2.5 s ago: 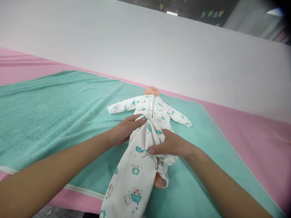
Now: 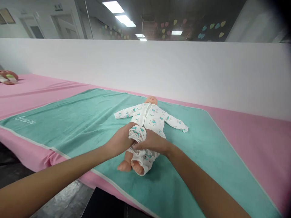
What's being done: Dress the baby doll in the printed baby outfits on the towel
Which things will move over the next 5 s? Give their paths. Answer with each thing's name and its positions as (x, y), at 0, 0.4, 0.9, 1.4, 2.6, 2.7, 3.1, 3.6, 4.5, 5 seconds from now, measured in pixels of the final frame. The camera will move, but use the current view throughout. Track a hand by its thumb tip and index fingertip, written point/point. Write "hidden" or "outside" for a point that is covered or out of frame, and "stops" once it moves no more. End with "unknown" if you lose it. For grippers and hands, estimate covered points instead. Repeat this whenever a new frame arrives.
white printed baby pants: (140, 148) (129, 160) (127, 166) (126, 156) (130, 151) (131, 151) (130, 152) (131, 150) (135, 146) (140, 140)
left hand: (134, 138)/(140, 128) (135, 161)/(129, 156) (132, 174)/(137, 167) (120, 160)/(121, 155) (123, 142)/(125, 145) (125, 140)/(124, 146) (123, 152)/(123, 147) (124, 157)/(123, 146) (139, 113)/(137, 112) (143, 116)/(144, 115)
right hand: (134, 146)/(133, 138) (136, 151)/(136, 143) (134, 162)/(135, 149) (131, 166)/(129, 146) (134, 158)/(131, 151) (134, 156)/(132, 150) (136, 154)/(132, 149) (137, 149)/(136, 145) (144, 125)/(147, 128) (156, 123)/(156, 122)

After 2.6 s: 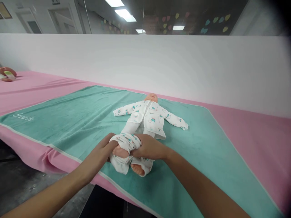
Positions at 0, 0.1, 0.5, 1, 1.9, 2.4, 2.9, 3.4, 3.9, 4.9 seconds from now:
white printed baby pants: (129, 148) (130, 148) (128, 149) (129, 148) (134, 143) (140, 137) (151, 131) stops
white printed baby shirt: (148, 115) (148, 115) (148, 115) (148, 115) (148, 115) (148, 115) (148, 115) (148, 115) (148, 115) (155, 105)
left hand: (121, 140)/(123, 143) (123, 138)/(123, 144) (121, 149)/(121, 145) (122, 155)/(121, 143) (138, 110)/(136, 109) (142, 113)/(144, 112) (148, 111)/(148, 108) (147, 124)/(148, 123) unknown
right hand: (133, 156)/(130, 149) (133, 153)/(130, 147) (134, 151)/(130, 146) (135, 146)/(135, 142) (143, 122)/(146, 125) (155, 120)/(156, 120) (165, 119)/(165, 115) (159, 128)/(158, 123) (160, 128)/(164, 130) (165, 118)/(166, 121)

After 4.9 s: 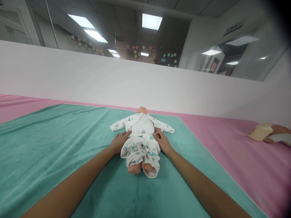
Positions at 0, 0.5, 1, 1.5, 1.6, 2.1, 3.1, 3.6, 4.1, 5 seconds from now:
white printed baby pants: (141, 150) (141, 150) (141, 150) (141, 150) (141, 151) (141, 150) (141, 146) (142, 147) (143, 146) (143, 144)
left hand: (131, 139)/(133, 132) (128, 126)/(127, 121) (114, 126)/(113, 124) (135, 131)/(135, 132) (136, 135)/(137, 135) (139, 137)/(134, 136) (134, 132)/(134, 123) (132, 134)/(135, 126) (136, 133)/(137, 126) (133, 131)/(134, 124)
right hand: (154, 134)/(155, 136) (151, 126)/(152, 122) (151, 126)/(152, 122) (147, 133)/(146, 133) (146, 137)/(146, 138) (146, 134)/(148, 134) (152, 128)/(152, 123) (152, 136)/(149, 124) (152, 133)/(151, 123) (152, 131)/(151, 123)

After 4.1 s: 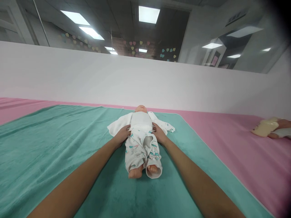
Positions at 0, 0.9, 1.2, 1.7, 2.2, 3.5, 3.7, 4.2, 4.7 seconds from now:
left hand: (134, 134)/(135, 126) (131, 131)/(132, 124) (130, 132)/(132, 125) (130, 130)/(132, 123) (131, 123)/(132, 124) (132, 122)/(133, 119) (135, 118)/(134, 121) (132, 132)/(134, 131) (134, 131)/(137, 127)
right hand: (151, 133)/(150, 122) (151, 131)/(150, 122) (153, 132)/(151, 122) (155, 132)/(150, 122) (152, 124)/(151, 124) (153, 124)/(149, 121) (150, 120)/(149, 122) (153, 125)/(154, 128) (153, 131)/(152, 127)

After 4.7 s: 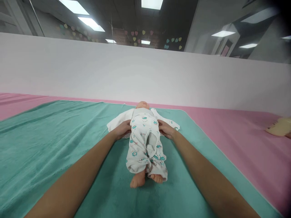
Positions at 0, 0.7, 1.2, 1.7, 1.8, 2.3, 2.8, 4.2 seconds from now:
right hand: (156, 129)/(155, 125) (154, 126)/(154, 123) (154, 127)/(157, 124) (154, 128)/(154, 123) (153, 128)/(153, 122) (152, 126)/(149, 124) (155, 127)/(153, 126) (154, 121)/(154, 123)

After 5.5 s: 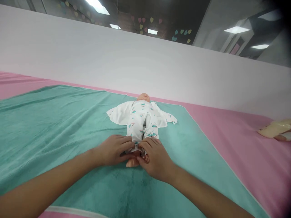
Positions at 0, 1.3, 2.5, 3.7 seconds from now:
white printed baby pants: (142, 126) (140, 132) (141, 128) (142, 127)
left hand: (133, 154)/(131, 151) (132, 145)/(133, 147) (144, 161)/(142, 161) (140, 154)/(147, 150)
right hand: (140, 156)/(140, 152) (144, 159)/(147, 161) (150, 165)/(149, 167) (143, 169)/(140, 166)

